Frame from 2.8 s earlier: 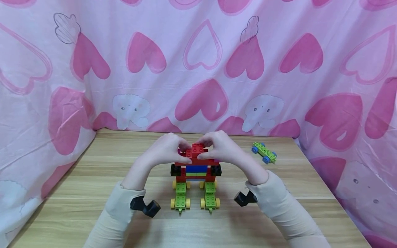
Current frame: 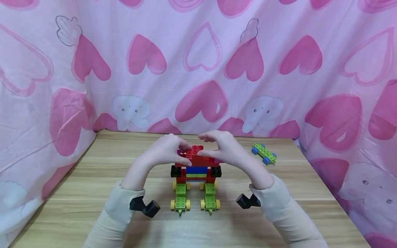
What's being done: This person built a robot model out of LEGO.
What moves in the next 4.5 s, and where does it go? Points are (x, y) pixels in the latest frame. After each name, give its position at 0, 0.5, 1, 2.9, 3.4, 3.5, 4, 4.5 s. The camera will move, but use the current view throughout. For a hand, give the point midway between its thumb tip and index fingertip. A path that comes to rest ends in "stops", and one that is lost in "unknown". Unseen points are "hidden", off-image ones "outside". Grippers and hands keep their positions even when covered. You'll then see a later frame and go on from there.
lime green square brick: hidden (249, 165) (249, 165) (248, 164) (248, 165) (248, 165) (244, 155) (237, 139)
right hand: (198, 147) (227, 126) (242, 136) (248, 164) (248, 165) (248, 165) (243, 156) (236, 139)

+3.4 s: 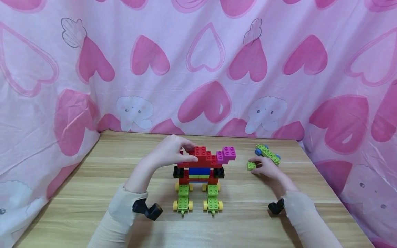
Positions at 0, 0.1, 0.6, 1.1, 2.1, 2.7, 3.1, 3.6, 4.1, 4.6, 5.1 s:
lime green square brick: (251, 166) (251, 166) (247, 156) (240, 140) (215, 132) (202, 143) (201, 146) stops
right hand: (251, 167) (251, 166) (247, 157) (239, 140) (214, 133) (199, 145) (199, 148) stops

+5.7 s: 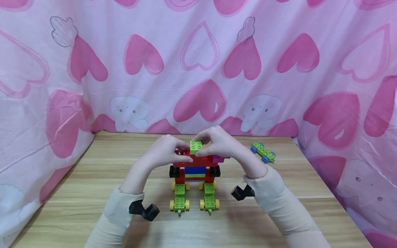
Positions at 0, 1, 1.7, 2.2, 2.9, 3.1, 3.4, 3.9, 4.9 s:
green car base with blue wheels: (263, 152) (263, 152) (263, 152) (263, 152) (261, 151) (262, 152) (262, 151) (261, 151) (252, 144)
right hand: (194, 150) (215, 132) (258, 129) (265, 140) (266, 149) (266, 149) (266, 150) (265, 151) (256, 144)

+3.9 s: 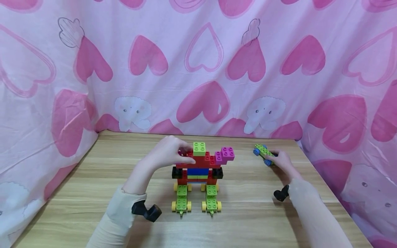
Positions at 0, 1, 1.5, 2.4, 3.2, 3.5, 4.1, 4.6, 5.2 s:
green car base with blue wheels: (265, 154) (256, 146) (243, 132) (210, 121) (199, 139) (199, 141) stops
left hand: (195, 158) (195, 158) (188, 147) (182, 111) (197, 134) (197, 139) (197, 142) stops
right hand: (269, 154) (259, 146) (248, 132) (214, 120) (201, 140) (200, 142) (200, 144) stops

